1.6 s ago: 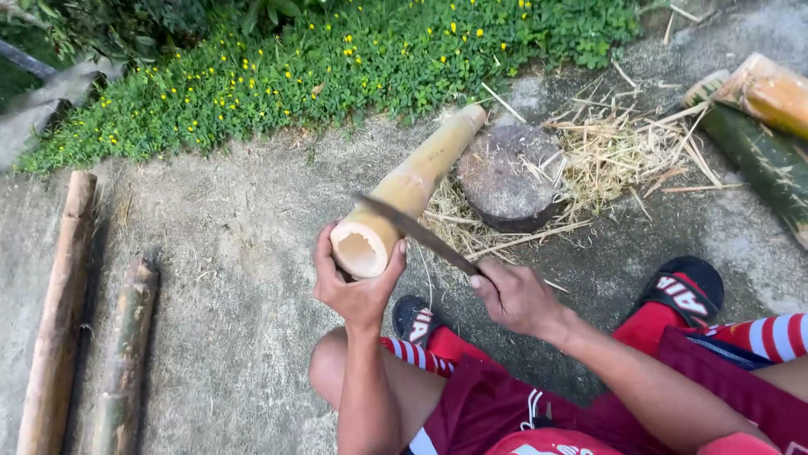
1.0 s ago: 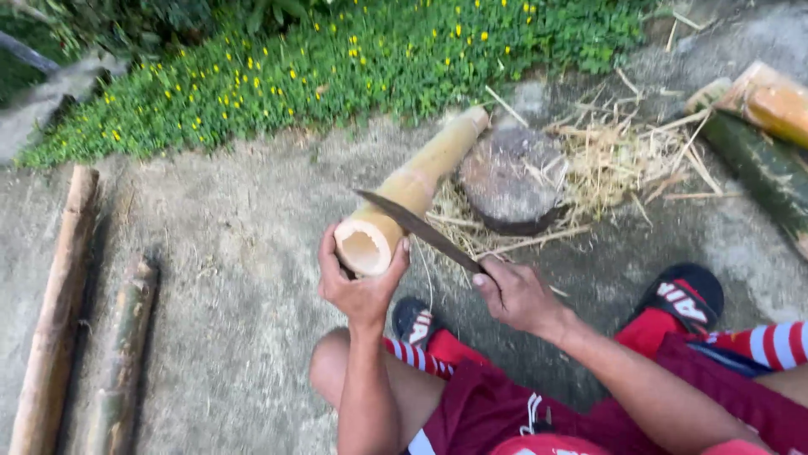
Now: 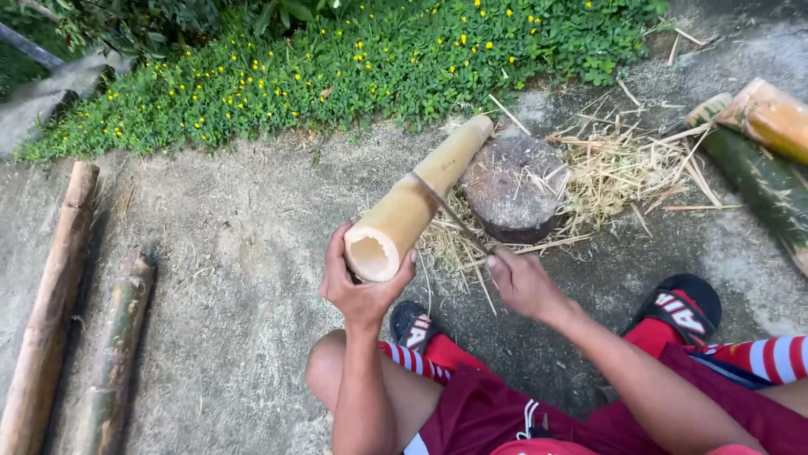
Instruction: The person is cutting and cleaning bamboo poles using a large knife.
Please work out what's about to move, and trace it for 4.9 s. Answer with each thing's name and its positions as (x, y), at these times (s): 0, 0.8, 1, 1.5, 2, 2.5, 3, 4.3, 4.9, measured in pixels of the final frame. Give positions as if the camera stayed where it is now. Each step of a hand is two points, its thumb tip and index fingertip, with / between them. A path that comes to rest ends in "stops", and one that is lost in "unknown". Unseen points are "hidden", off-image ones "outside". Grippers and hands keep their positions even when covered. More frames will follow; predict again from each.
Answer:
large knife with wooden handle: (465, 230) (448, 238) (446, 239) (473, 219) (448, 243) (487, 216) (437, 249) (483, 224) (463, 212)
left hand: (409, 252)/(346, 225) (406, 252)/(342, 222) (402, 248)/(340, 220) (406, 253)/(343, 223) (404, 247)/(340, 227) (395, 243)/(332, 226) (405, 248)/(340, 227) (409, 276)/(331, 222) (404, 269)/(329, 222)
right hand: (487, 269)/(497, 279) (488, 266)/(495, 269) (483, 275)/(491, 280) (493, 254)/(498, 257) (483, 270)/(488, 279) (503, 248)/(499, 248) (474, 274)/(481, 280) (497, 248)/(498, 258) (481, 257)/(490, 269)

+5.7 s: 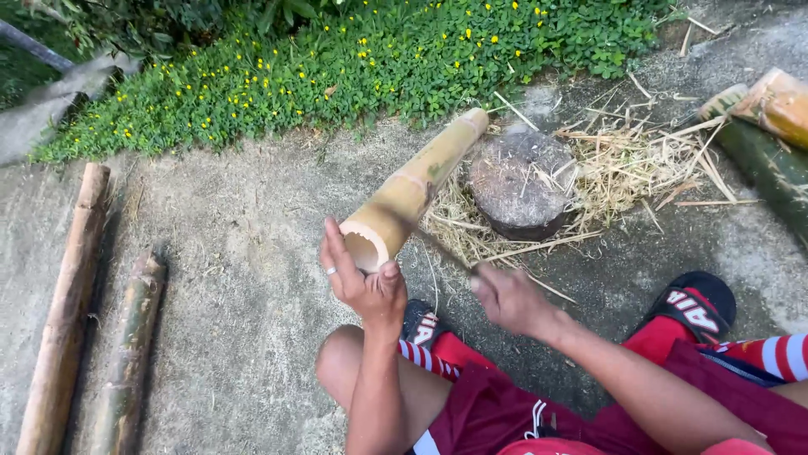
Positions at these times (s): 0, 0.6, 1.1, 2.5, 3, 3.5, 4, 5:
large knife with wooden handle: (442, 249) (462, 236) (439, 256) (442, 243) (466, 237) (480, 216) (484, 224) (527, 221)
left hand: (395, 266)/(326, 223) (391, 266)/(326, 222) (398, 262)/(323, 224) (413, 268)/(331, 219) (416, 261)/(336, 221) (408, 252)/(339, 224) (403, 253)/(340, 226) (385, 229)/(324, 220)
right hand: (476, 278)/(479, 280) (482, 268)/(492, 282) (476, 278)/(483, 282) (481, 273)/(488, 274) (489, 260)/(496, 268) (494, 258)/(500, 273) (498, 261)/(505, 272) (527, 237)/(525, 241)

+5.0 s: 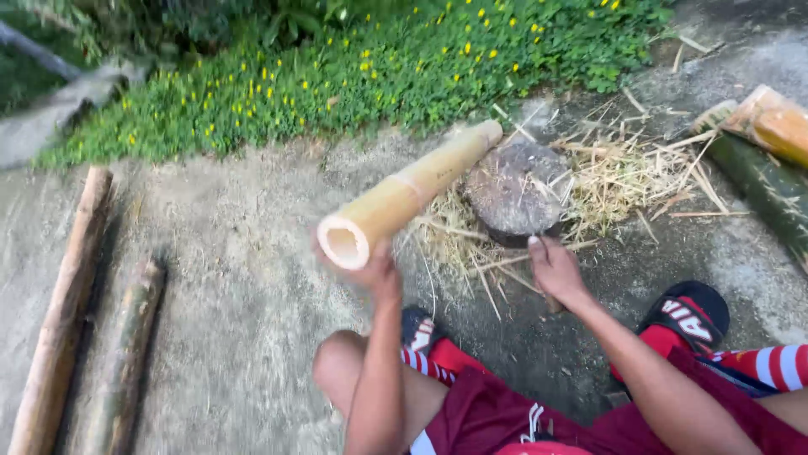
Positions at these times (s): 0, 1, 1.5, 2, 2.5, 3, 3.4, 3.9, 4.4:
pale peeled bamboo pole: (413, 188) (435, 104) (411, 103) (453, 140) (477, 207) (464, 259) (458, 265) (454, 267) (360, 267)
large knife with wooden handle: (530, 227) (542, 246) (544, 246) (552, 246) (600, 236) (591, 232) (560, 234) (557, 229) (535, 238)
left hand: (392, 229)/(333, 219) (462, 104)/(398, 95) (453, 116)/(398, 103) (471, 157)/(413, 97) (531, 209)/(514, 131) (498, 262)/(489, 213) (494, 256)/(511, 229) (417, 294)/(437, 283) (344, 261)/(319, 277)
right hand: (530, 243)/(528, 247) (557, 277)/(550, 290) (557, 279)/(553, 297) (564, 274)/(558, 291) (599, 260)/(585, 269) (585, 255)/(581, 263) (558, 259)/(566, 263) (560, 257)/(564, 260) (550, 261)/(552, 268)

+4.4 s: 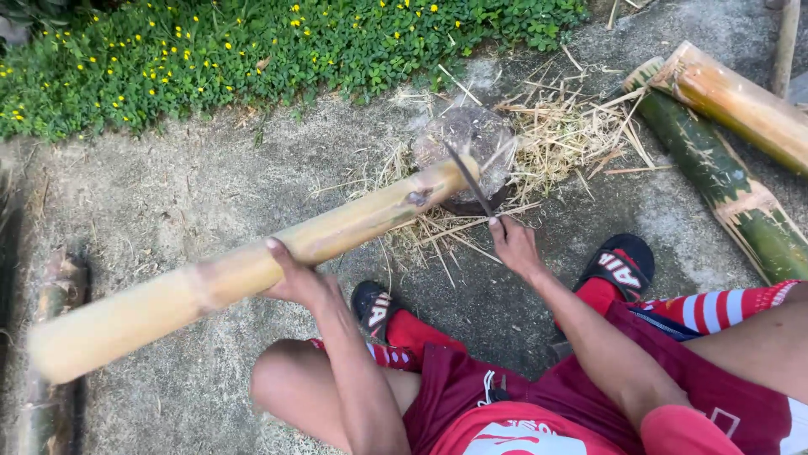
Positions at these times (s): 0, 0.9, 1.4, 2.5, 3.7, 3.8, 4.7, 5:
pale peeled bamboo pole: (297, 248) (320, 230) (315, 236) (312, 239) (306, 241) stops
large knife with wooden handle: (480, 197) (469, 198) (463, 200) (494, 198) (473, 201) (476, 200) (467, 199) (467, 205)
left hand: (276, 245)/(251, 264) (325, 229)/(262, 227) (327, 230)/(257, 238) (326, 232)/(259, 238) (327, 230)/(257, 242) stops
right hand: (496, 219)/(498, 226) (487, 223)/(486, 239) (489, 225)/(493, 235) (501, 223)/(503, 237) (501, 224)/(501, 231) (494, 220)/(498, 228) (496, 228)/(497, 238) (493, 226)/(496, 238)

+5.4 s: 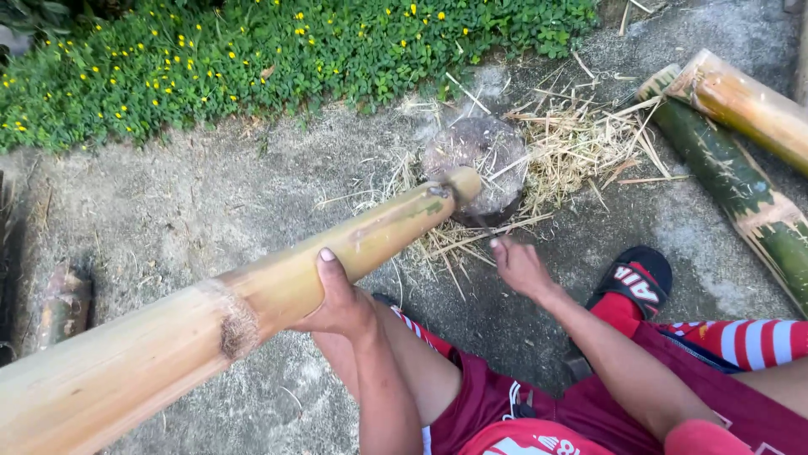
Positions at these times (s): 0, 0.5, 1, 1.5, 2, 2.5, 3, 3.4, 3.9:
large knife with wooden handle: (477, 217) (476, 211) (499, 208) (487, 205) (484, 211) (484, 206) (489, 208) (494, 211) (492, 218)
left hand: (324, 257)/(252, 277) (320, 253)/(249, 278) (318, 253)/(253, 281) (313, 252)/(241, 297) (310, 251)/(238, 303) (309, 248)/(244, 298) (313, 246)/(244, 305) (313, 247)/(246, 307) (314, 258)/(244, 302)
right hand: (497, 239)/(498, 252) (503, 237)/(505, 252) (511, 232)/(512, 241) (502, 237)/(499, 247) (492, 234)/(496, 240) (503, 237)/(502, 246) (497, 239)/(499, 247) (506, 233)/(505, 243) (509, 248)/(507, 254)

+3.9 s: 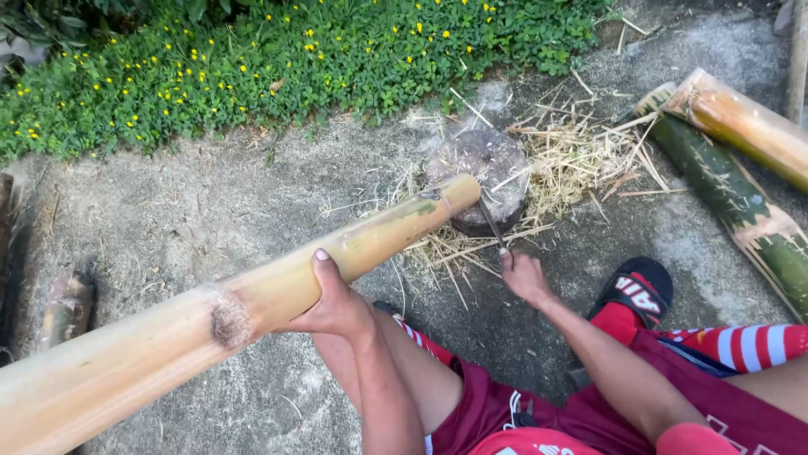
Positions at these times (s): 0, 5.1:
pale peeled bamboo pole: (298, 273) outside
large knife with wooden handle: (492, 225) (573, 332)
green partly peeled bamboo pole: (750, 216) outside
left hand: (318, 257)/(248, 299) (323, 377)/(299, 383)
right hand: (508, 254)/(507, 260) outside

